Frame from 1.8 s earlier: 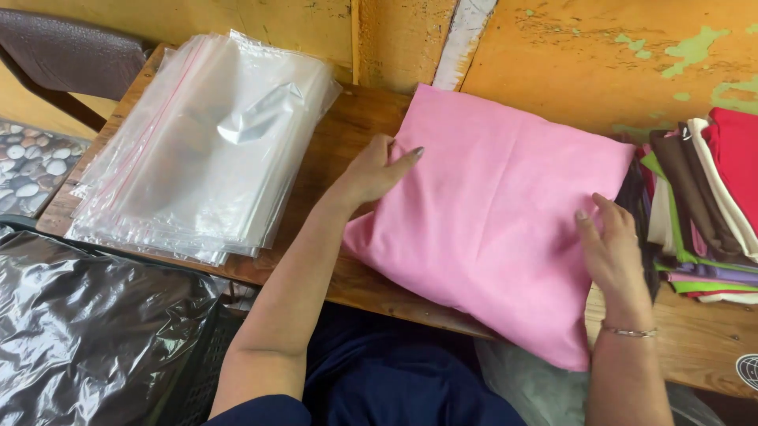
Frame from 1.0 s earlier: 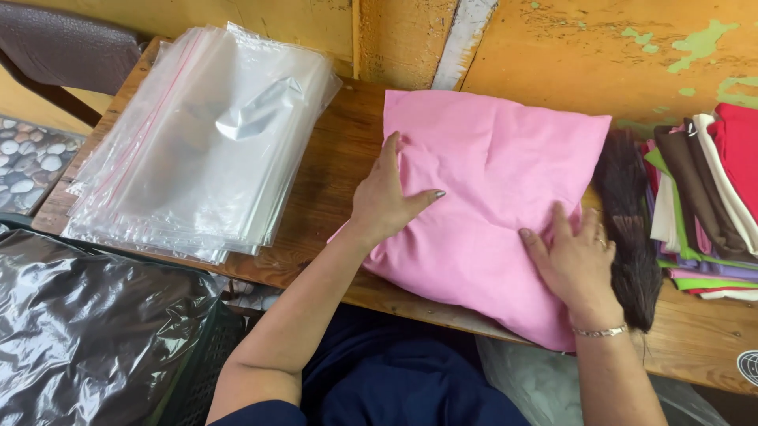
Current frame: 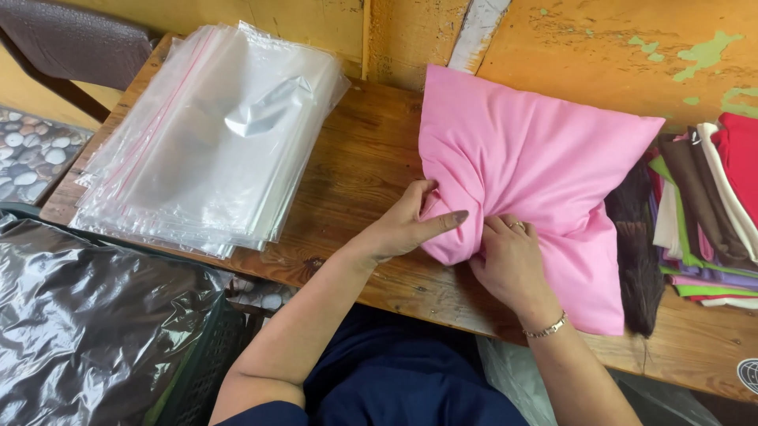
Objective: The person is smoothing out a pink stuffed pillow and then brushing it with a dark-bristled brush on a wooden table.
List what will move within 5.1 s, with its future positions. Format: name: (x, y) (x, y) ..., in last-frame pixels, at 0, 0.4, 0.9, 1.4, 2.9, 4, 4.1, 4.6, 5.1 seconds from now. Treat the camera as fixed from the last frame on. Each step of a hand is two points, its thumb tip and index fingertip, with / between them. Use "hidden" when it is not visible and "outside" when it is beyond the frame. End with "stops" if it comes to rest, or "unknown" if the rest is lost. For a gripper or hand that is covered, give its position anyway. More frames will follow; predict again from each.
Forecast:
pink stuffed pillow: (531, 189) (524, 184) (513, 184) (501, 180) (501, 178) (504, 177) (502, 175) (506, 178) (508, 171)
left hand: (465, 215)/(439, 182) (453, 222)/(429, 183) (437, 204)/(397, 168) (463, 239)/(446, 228) (446, 236)/(449, 212) (474, 198)/(469, 196) (471, 196)/(462, 203) (478, 193)/(460, 196) (459, 242)/(463, 187)
right hand: (476, 257)/(479, 240) (447, 255)/(455, 234) (503, 230)/(483, 201) (505, 227)/(513, 216) (497, 227)/(511, 217) (454, 262)/(470, 235) (459, 254)/(469, 228) (464, 245)/(469, 241) (484, 217)/(476, 218)

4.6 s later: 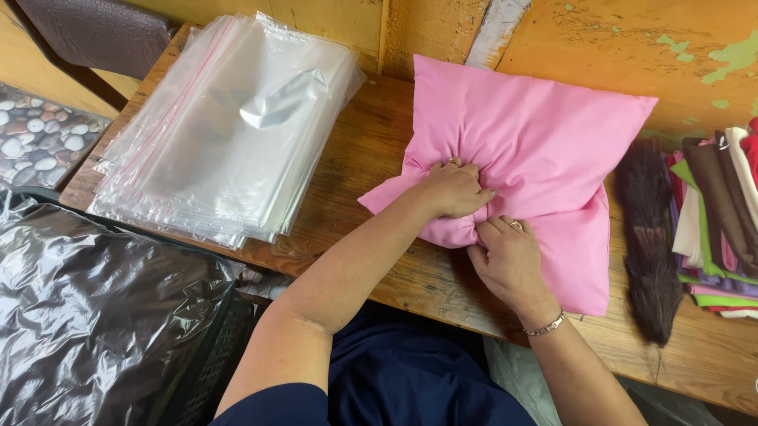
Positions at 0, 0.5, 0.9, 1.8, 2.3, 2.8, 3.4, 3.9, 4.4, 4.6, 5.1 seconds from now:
pink stuffed pillow: (521, 178) (524, 171) (523, 174) (518, 175) (515, 175) (515, 177) (515, 177) (517, 178) (520, 200) (498, 221) (479, 229)
left hand: (492, 192)/(472, 194) (471, 241)/(477, 185) (461, 228)/(483, 203) (454, 230)/(467, 225) (444, 238)/(451, 231) (426, 225)/(440, 212) (416, 257)/(421, 227) (457, 166)/(453, 165) (456, 189)/(457, 182) (433, 195)/(435, 190) (487, 182)/(492, 157)
right hand: (475, 244)/(481, 241) (497, 217)/(488, 218) (481, 229)/(486, 221) (486, 244)/(490, 217) (491, 240)/(487, 224) (492, 238)/(491, 227) (481, 267)/(483, 248) (479, 177)/(482, 153) (503, 202)/(524, 177) (497, 238)/(506, 213) (509, 189)/(519, 162)

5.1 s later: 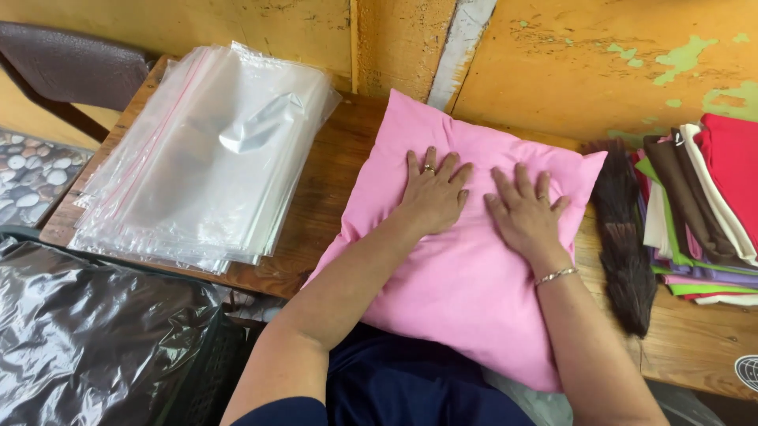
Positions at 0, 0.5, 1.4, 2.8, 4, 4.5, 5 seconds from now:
pink stuffed pillow: (462, 237) (466, 237) (444, 229) (462, 222) (452, 200) stops
left hand: (465, 191)/(469, 167) (471, 197)/(471, 175) (471, 192)/(462, 163) (442, 164)/(435, 160) (456, 241)/(446, 218) (466, 260)/(458, 247) (467, 286)/(453, 251)
right hand: (488, 196)/(496, 170) (508, 184)/(509, 164) (474, 196)/(480, 185) (514, 217)/(526, 180) (516, 262)/(529, 232) (493, 276)/(487, 262) (491, 270)/(488, 258)

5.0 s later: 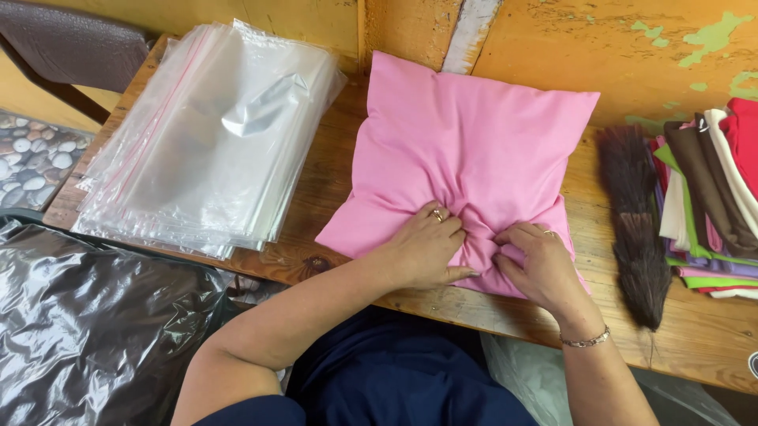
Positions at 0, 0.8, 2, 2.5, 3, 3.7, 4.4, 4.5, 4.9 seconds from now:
pink stuffed pillow: (462, 183) (457, 175) (490, 166) (491, 167) (489, 168) (488, 172) stops
left hand: (473, 274)/(459, 239) (440, 262)/(439, 207) (452, 238)/(463, 212) (466, 241)/(466, 219) (447, 235)/(453, 225) (447, 257)/(456, 232) (460, 238)/(464, 234) (461, 241)/(464, 236) (459, 244)/(466, 236)
right hand: (498, 258)/(495, 246) (504, 248)/(506, 232) (496, 230)/(487, 217) (486, 223)/(479, 216) (490, 244)/(488, 223) (510, 247)/(514, 230) (508, 232)/(511, 230) stops

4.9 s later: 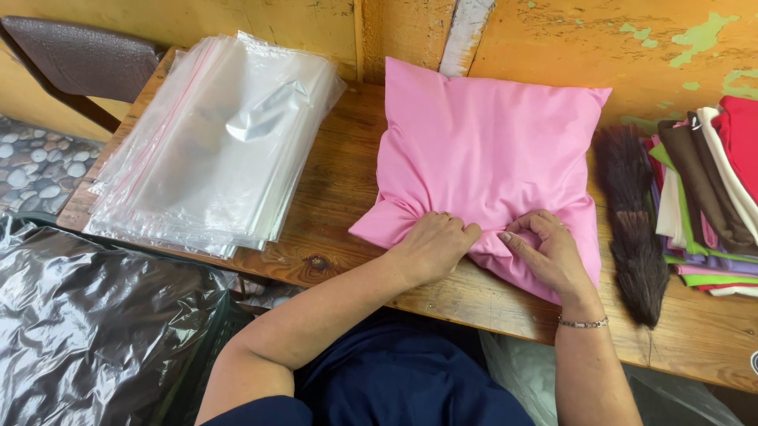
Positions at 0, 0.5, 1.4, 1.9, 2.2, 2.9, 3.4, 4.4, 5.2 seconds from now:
pink stuffed pillow: (486, 178) (474, 180) (472, 194) (462, 204) (462, 203) (459, 206) (463, 205) (458, 201) (458, 226)
dark feather brush: (630, 221) (630, 221) (630, 221) (629, 219) (628, 197) (518, 141) (608, 182) (540, 197) (538, 85)
left hand: (458, 247)/(465, 239) (449, 261)/(457, 244) (479, 207)/(474, 175) (471, 217)/(465, 183) (491, 213)/(480, 167) (477, 204)/(457, 172) (473, 202)/(457, 162) (469, 196)/(452, 159) (481, 261)/(450, 248)
right hand: (501, 237)/(506, 233) (497, 237)/(504, 220) (476, 208)/(484, 181) (624, 286)/(667, 282) (645, 262)/(652, 271) (560, 224)/(560, 221) (620, 238)/(623, 233) (579, 270)/(580, 246) (577, 166)/(596, 159)

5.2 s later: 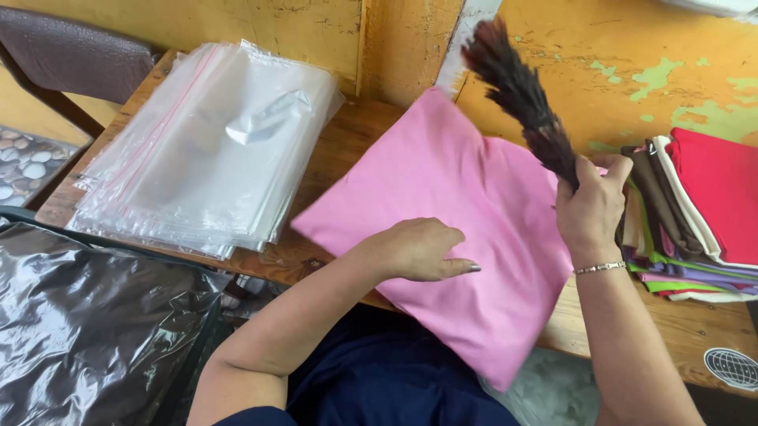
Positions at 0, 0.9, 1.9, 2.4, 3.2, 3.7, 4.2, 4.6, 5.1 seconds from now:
pink stuffed pillow: (450, 231) (454, 225) (453, 222) (454, 216) (471, 226) (471, 227) (472, 226) (465, 227) (471, 225)
dark feather brush: (525, 104) (441, 200) (580, 211) (576, 216) (492, 107) (554, 186) (449, 198) (551, 166) (566, 181)
left hand: (473, 261)/(443, 250) (430, 202)/(421, 180) (433, 195)/(414, 162) (430, 199)/(411, 164) (463, 240)/(439, 229) (447, 234)/(436, 195) (440, 234)/(433, 210) (446, 233)/(434, 194) (444, 233)/(432, 195)
right hand: (555, 179)/(571, 174) (511, 259)/(508, 230) (596, 260)/(602, 246) (594, 263)/(597, 254) (534, 182)/(544, 156) (579, 250)/(575, 223) (516, 269)/(503, 232) (568, 240)/(575, 216) (592, 243)/(590, 241)

